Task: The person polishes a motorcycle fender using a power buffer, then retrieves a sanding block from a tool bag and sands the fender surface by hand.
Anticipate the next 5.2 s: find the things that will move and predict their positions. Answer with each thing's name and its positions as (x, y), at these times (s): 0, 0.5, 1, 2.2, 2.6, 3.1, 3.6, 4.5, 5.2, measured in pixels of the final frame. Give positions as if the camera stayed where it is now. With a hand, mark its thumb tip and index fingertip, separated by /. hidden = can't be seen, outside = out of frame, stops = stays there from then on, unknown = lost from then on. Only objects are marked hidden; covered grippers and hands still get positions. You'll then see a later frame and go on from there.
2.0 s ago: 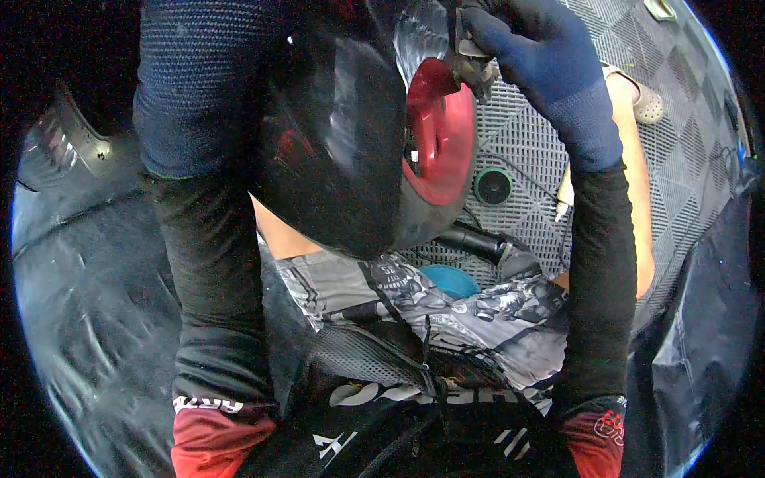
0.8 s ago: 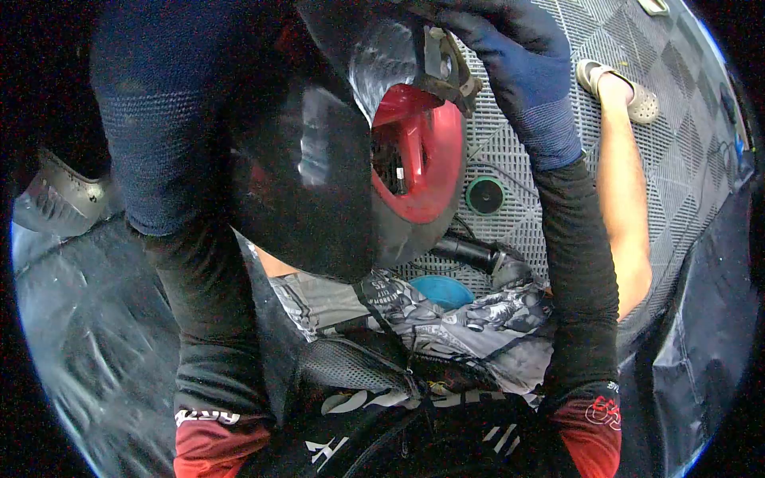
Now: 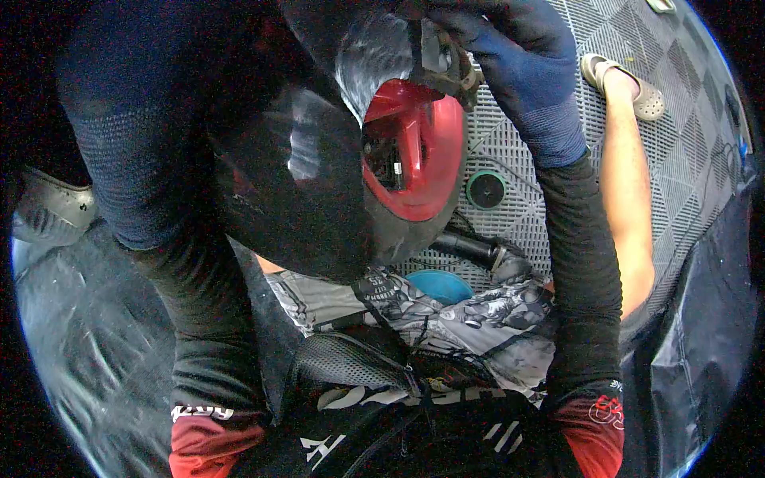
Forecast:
metal scraper blade with yellow-green end: hidden hidden hidden hidden hidden hidden hidden (438, 53) (507, 60)
right hand: (445, 20)/outside (445, 26)/(430, 2) (440, 41)/(446, 20) (469, 18)/outside (445, 29)/(436, 4) (448, 34)/(437, 11) outside (461, 62)/(452, 51) outside

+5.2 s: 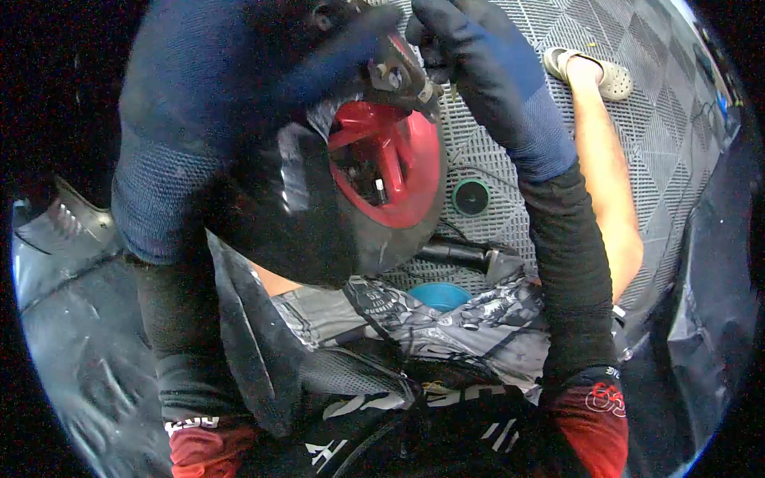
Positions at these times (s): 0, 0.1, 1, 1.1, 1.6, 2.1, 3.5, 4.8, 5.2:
metal scraper blade with yellow-green end: (437, 72) (446, 71) (394, 43) (389, 44) (381, 58) (382, 62) (379, 72) (429, 65) (395, 52)
right hand: (412, 5)/outside outside (406, 61)/(388, 46) (405, 62)/(386, 45) (399, 74)/(386, 50) (399, 78)/(389, 55) (397, 77)/(390, 60) (433, 41)/(420, 48) (393, 56)/(385, 43)

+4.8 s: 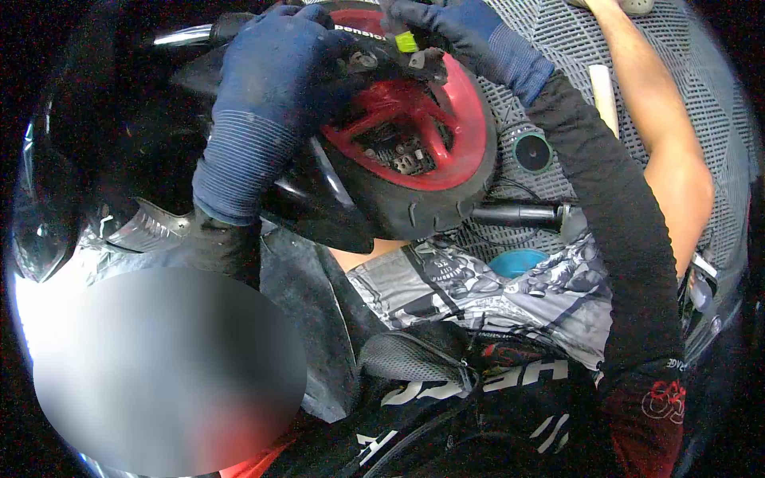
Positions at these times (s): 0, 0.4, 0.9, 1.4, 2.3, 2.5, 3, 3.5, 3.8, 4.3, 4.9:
metal scraper blade with yellow-green end: (400, 32) (354, 36) (336, 56) (333, 66) (327, 45) (331, 51) (336, 67) (331, 37) (342, 49) (349, 54) (348, 58)
left hand: (355, 72)/(355, 40) (333, 104)/(358, 82) (283, 68)/(303, 29) (296, 89)/(319, 52) (278, 61)/(283, 34) (293, 80)/(318, 40) (297, 83)/(322, 51) (248, 65)/(251, 4) (202, 61)/(187, 34) (205, 62)/(192, 36) (208, 57)/(198, 40)
right hand: (388, 11)/(388, 21) (364, 38)/(357, 31) (353, 50)/(352, 34) (356, 55)/(354, 55) (344, 34)/(344, 34) (350, 45)/(348, 39) (356, 55)/(355, 49) (343, 40)/(347, 36) (349, 41)/(354, 50) (351, 56)/(364, 59) (351, 61)/(356, 57)

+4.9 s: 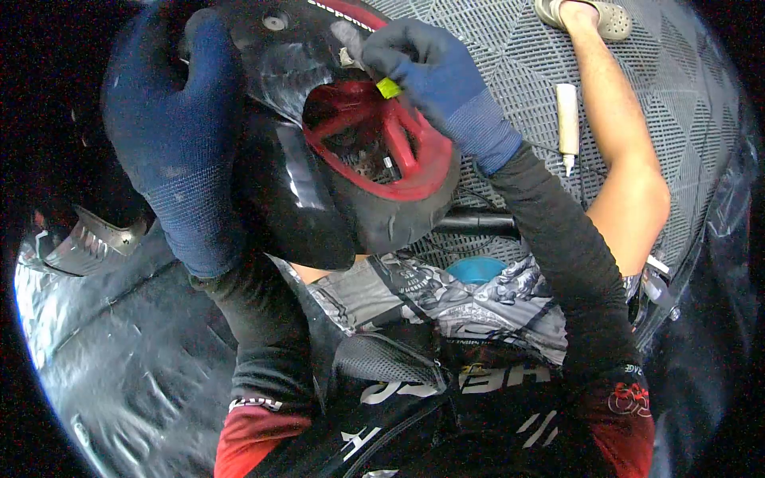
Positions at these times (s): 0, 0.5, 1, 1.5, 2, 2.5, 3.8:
metal scraper blade with yellow-green end: (360, 53) (356, 53) (369, 52) (369, 60) (373, 65) (371, 68) (478, 131)
red-rimmed motorcycle front wheel with black fender: (347, 149) (347, 149) (347, 149) (347, 149) (347, 149) (337, 135) (390, 43)
left hand: (210, 12)/outside (208, 16)/outside (216, 19)/outside (191, 15)/outside (206, 234)/(182, 216) (370, 243)/(367, 220) (489, 175)/(482, 123)
right hand: (366, 56)/(365, 53) (360, 57)/(362, 54) (374, 49)/(371, 52) (370, 60)/(369, 66) (375, 60)/(371, 63) (380, 61)/(376, 67) (484, 145)/(484, 156)

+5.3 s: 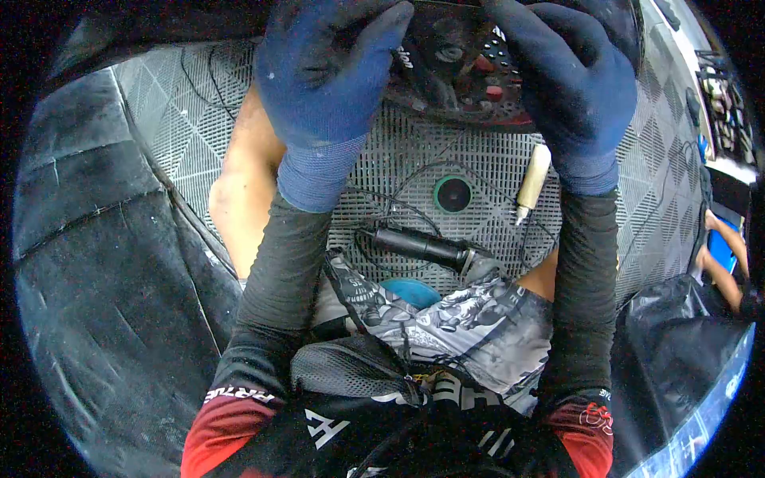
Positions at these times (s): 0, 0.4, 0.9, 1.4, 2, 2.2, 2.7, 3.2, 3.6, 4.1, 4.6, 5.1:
metal scraper blade with yellow-green end: (448, 4) (443, 7) (438, 12) (441, 4) (454, 4) (457, 4) (457, 9) (461, 6) (450, 12) (464, 23) (470, 14) (486, 10)
left hand: (393, 14)/outside (392, 25)/(382, 11) (391, 27)/(380, 11) (402, 25)/(390, 15) (420, 23)/(389, 22) (420, 24)/(387, 27) (421, 29)/(394, 30) (420, 32)/(395, 30) (416, 33)/(394, 33) (434, 41)/(410, 43) (437, 31)/(415, 32) (451, 26)/(431, 29)
right hand: (514, 35)/(491, 7) (506, 36)/(492, 7) (496, 34)/(485, 8) (499, 25)/outside (490, 20)/outside (484, 15)/outside (516, 21)/outside (511, 41)/outside (500, 30)/outside (513, 45)/(490, 11) (513, 23)/outside (528, 21)/outside

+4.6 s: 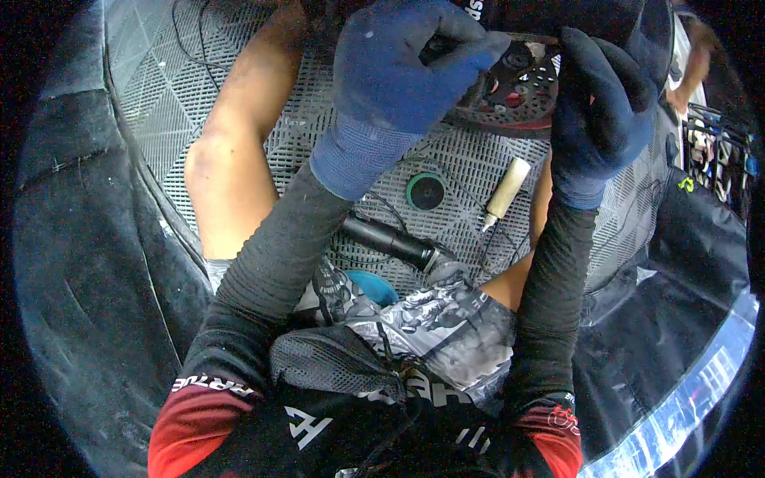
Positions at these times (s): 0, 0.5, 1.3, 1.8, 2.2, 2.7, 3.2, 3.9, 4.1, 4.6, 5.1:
metal scraper blade with yellow-green end: (533, 38) (547, 38) (566, 34) (570, 35) (565, 37) (567, 37) (570, 37) (575, 36) stops
left hand: (493, 41)/(473, 36) (508, 41)/(489, 37) (535, 36)/(517, 33) (524, 38)/(508, 26) (515, 41)/(504, 30) (534, 27)/(516, 19) (535, 34)/(536, 26) (544, 32)/(526, 31) (545, 32)/(528, 32) (549, 33)/(534, 31) (549, 34)/(538, 33)
right hand: (565, 58)/(568, 29) (574, 59)/(579, 38) (593, 67)/(601, 37) (592, 61)/(605, 33) (591, 72)/(601, 40) (589, 50)/(613, 35) (595, 59)/(606, 42) stops

